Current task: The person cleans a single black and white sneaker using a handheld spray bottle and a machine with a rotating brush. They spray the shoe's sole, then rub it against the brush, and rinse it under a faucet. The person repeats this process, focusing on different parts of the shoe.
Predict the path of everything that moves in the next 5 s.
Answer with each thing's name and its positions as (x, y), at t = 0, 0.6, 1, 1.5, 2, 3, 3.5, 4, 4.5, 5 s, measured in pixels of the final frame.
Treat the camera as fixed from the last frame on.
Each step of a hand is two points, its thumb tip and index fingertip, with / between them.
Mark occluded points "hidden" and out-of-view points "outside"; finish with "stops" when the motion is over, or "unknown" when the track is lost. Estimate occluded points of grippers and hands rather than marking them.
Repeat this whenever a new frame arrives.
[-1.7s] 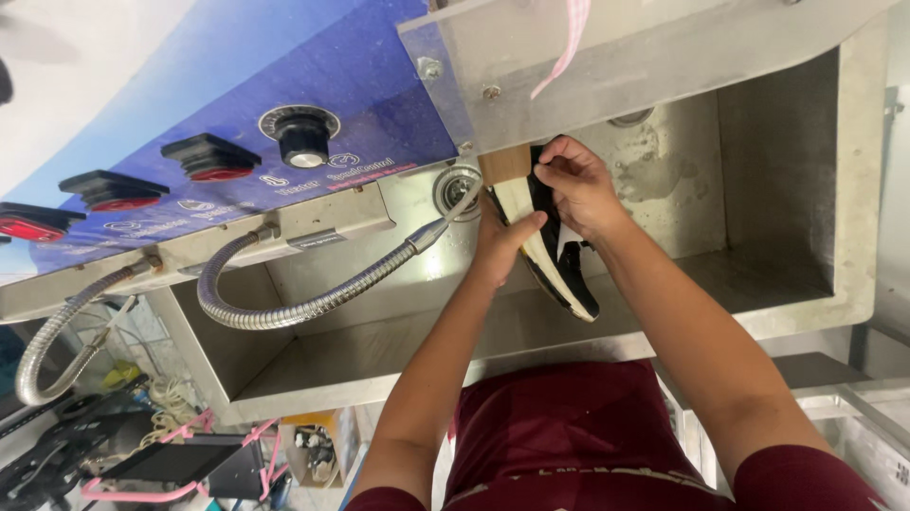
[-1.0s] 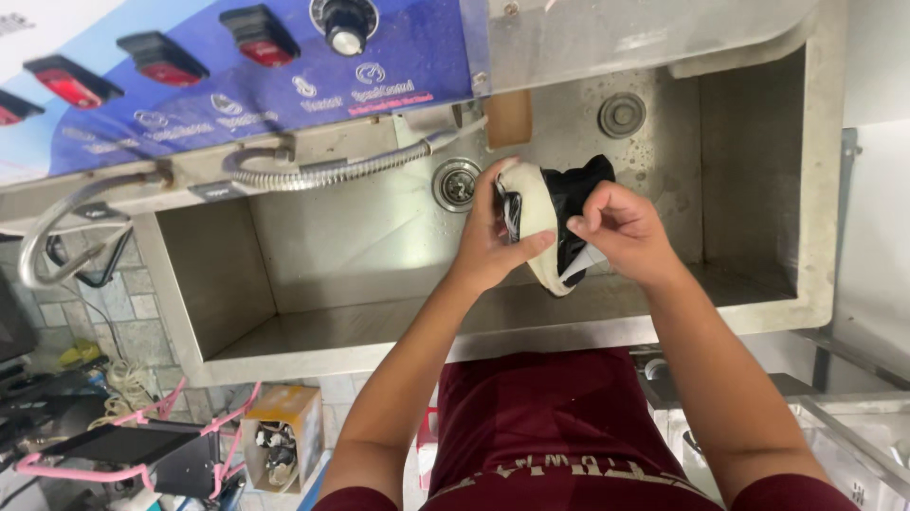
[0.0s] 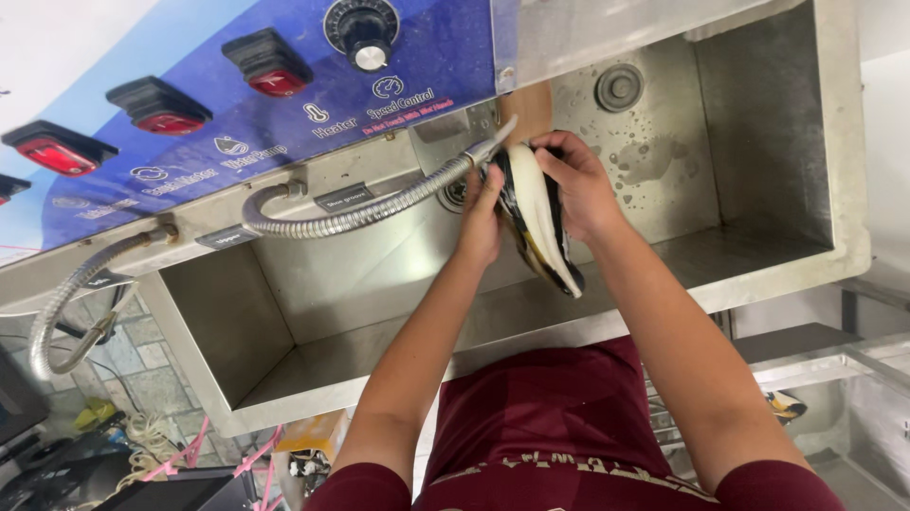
black sneaker with white sole: (537, 216) (535, 212) (533, 212) (530, 210) (542, 206) (539, 182) (525, 175) (528, 192) (522, 165) (505, 172)
left hand: (493, 174)/(497, 152) (484, 151)/(495, 146) (481, 145)/(492, 142) (504, 171)/(492, 138) (483, 158)/(488, 135) (474, 129)/(505, 120) (468, 134)/(478, 131) (467, 127)/(499, 132) (469, 122)/(493, 127) (461, 125)/(485, 123)
right hand: (541, 154)/(537, 146) (532, 141)/(522, 135) (529, 137)/(520, 133) (540, 147)/(537, 135) (562, 283)/(582, 210) (538, 251)/(568, 179) (520, 204)/(549, 161) (550, 219)/(582, 158) (516, 192)/(531, 170) (502, 184)/(516, 157)

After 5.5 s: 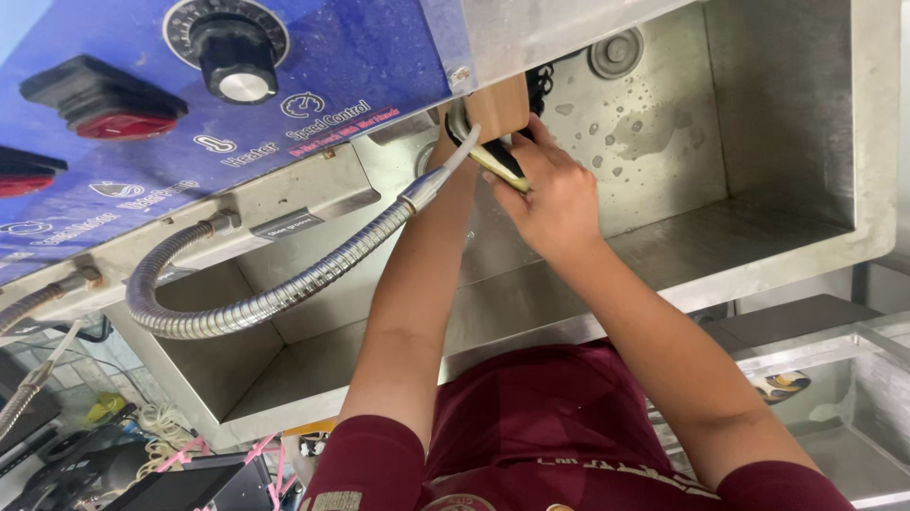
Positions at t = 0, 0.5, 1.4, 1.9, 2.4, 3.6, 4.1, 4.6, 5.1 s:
black sneaker with white sole: (498, 146) (500, 148) (507, 164) (518, 149) (525, 149) (547, 166) (530, 242) (473, 236) (473, 202)
left hand: (459, 74)/(485, 69) (463, 65)/(486, 62) (440, 105)/(464, 99) (467, 82)/(487, 75) (464, 80)/(495, 69) (460, 117)/(497, 110) (471, 302)/(419, 234) (483, 327)/(441, 296) (484, 291)/(433, 275)
right hand: (495, 178)/(512, 161) (510, 174)/(512, 145) (521, 238)/(539, 214) (513, 196)/(532, 185) (519, 210)/(539, 197) (575, 252)/(598, 229) (653, 171)/(611, 143) (509, 147)/(471, 145) (517, 113)/(479, 120)

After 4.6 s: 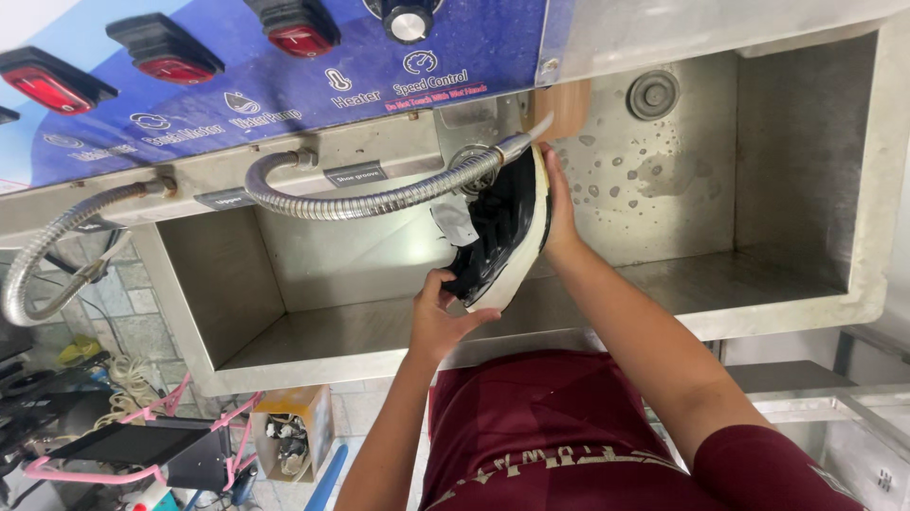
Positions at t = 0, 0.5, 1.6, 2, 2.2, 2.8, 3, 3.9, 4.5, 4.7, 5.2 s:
black sneaker with white sole: (505, 227) (508, 199) (523, 232) (521, 195) (527, 199) (507, 174) (512, 168) (529, 188) (528, 208) (527, 209) (545, 216)
left hand: (497, 314)/(462, 280) (510, 275)/(464, 253) (523, 328)/(482, 297) (523, 277)/(479, 244) (530, 291)/(486, 256) (508, 235)/(488, 210) (513, 222)/(490, 188) (510, 171)/(499, 152) (485, 154)/(480, 145) (491, 154)/(486, 144) (507, 167)/(505, 162)
right hand: (555, 152)/(520, 144) (560, 130)/(524, 129) (561, 152)/(537, 152) (567, 94)/(537, 86) (555, 121)/(525, 121) (559, 167)/(522, 162) (564, 157)/(530, 149) (553, 206)/(571, 136) (519, 187)/(534, 133) (522, 190)/(539, 130) (540, 192)/(555, 136)

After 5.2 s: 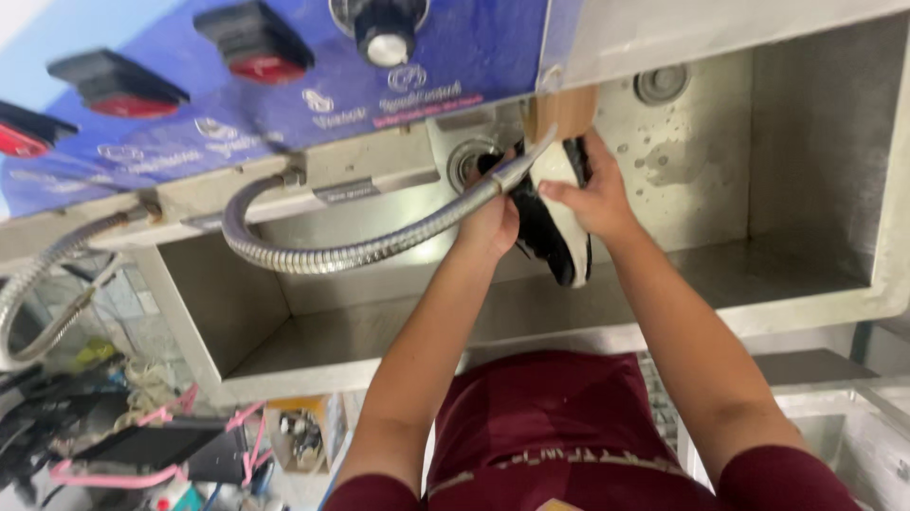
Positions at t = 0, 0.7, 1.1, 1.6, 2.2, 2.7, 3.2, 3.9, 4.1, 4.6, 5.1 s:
black sneaker with white sole: (547, 210) (513, 208) (562, 225) (529, 192) (522, 194) (532, 213) (565, 206) (573, 162) (571, 156) (576, 177) (568, 145)
left hand: (505, 158)/(504, 152) (483, 196)/(483, 177) (549, 245)/(534, 215) (533, 178)/(535, 175) (516, 163)/(518, 156) (465, 159)/(489, 145) (481, 142)/(534, 142) (531, 100)/(558, 100) (520, 84)/(558, 91) (526, 116)/(553, 93) (490, 94)/(526, 75)
right hand: (542, 187)/(556, 125) (513, 254)/(542, 158) (547, 271)/(594, 167) (528, 214)/(553, 137) (522, 200)/(553, 129) (571, 261)/(565, 208) (614, 226)/(600, 188) (591, 179)/(615, 117) (588, 165)/(612, 105) (605, 196)/(625, 119) (613, 124)/(604, 82)

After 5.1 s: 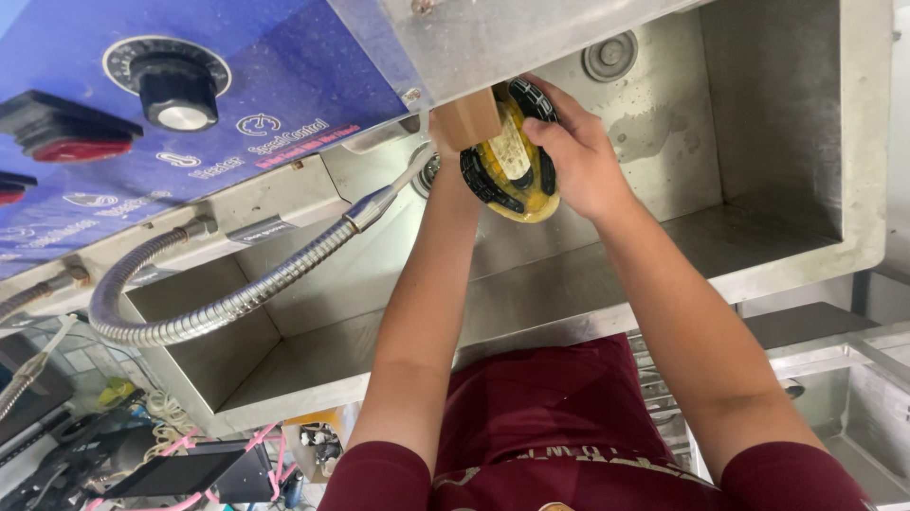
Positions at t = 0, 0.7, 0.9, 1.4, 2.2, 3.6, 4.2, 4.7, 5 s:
black sneaker with white sole: (509, 145) (487, 147) (482, 141) (526, 178) (625, 247) (628, 253) (579, 219) (548, 179) (541, 157)
left hand: (433, 101)/(465, 77) (425, 99)/(460, 87) (426, 104)/(455, 92) (431, 142)/(487, 130) (530, 262)/(519, 216) (532, 282)/(517, 237) (494, 145)/(522, 150) (455, 105)/(496, 92) (452, 92)/(486, 80)
right hand: (532, 124)/(523, 81) (524, 110)/(506, 94) (518, 90)/(499, 79) (572, 157)/(550, 131) (753, 211)/(722, 178) (696, 297)/(742, 223) (640, 295)/(619, 223) (585, 211)/(565, 238) (568, 185)/(545, 215)

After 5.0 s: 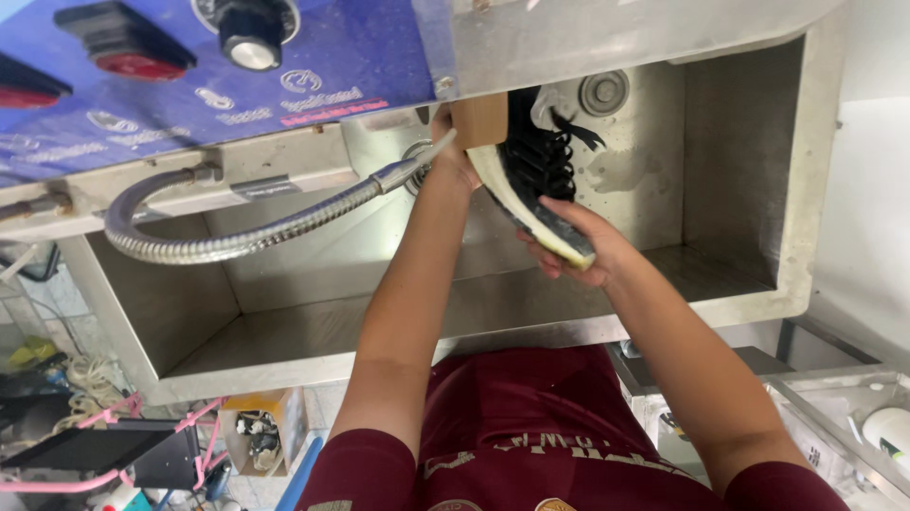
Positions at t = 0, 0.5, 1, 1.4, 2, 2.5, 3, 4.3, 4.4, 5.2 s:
black sneaker with white sole: (530, 173) (521, 183) (533, 210) (544, 228) (596, 316) (566, 306) (501, 267) (475, 188) (478, 196) (492, 247)
left hand: (456, 100)/(489, 94) (454, 103)/(486, 99) (469, 122)/(499, 124) (466, 151)/(497, 145) (593, 397)/(587, 268) (593, 370)/(557, 288) (521, 290)/(493, 235) (486, 179)/(480, 150) (487, 199)/(476, 163) (518, 266)/(472, 195)
right hand: (552, 201)/(527, 226) (547, 220)/(521, 233) (561, 258)/(530, 261) (589, 287)/(542, 277) (582, 277)/(565, 238) (587, 245)/(595, 217) (503, 315)/(508, 211) (468, 196)/(483, 133) (469, 213)/(485, 156) (487, 283)/(508, 211)

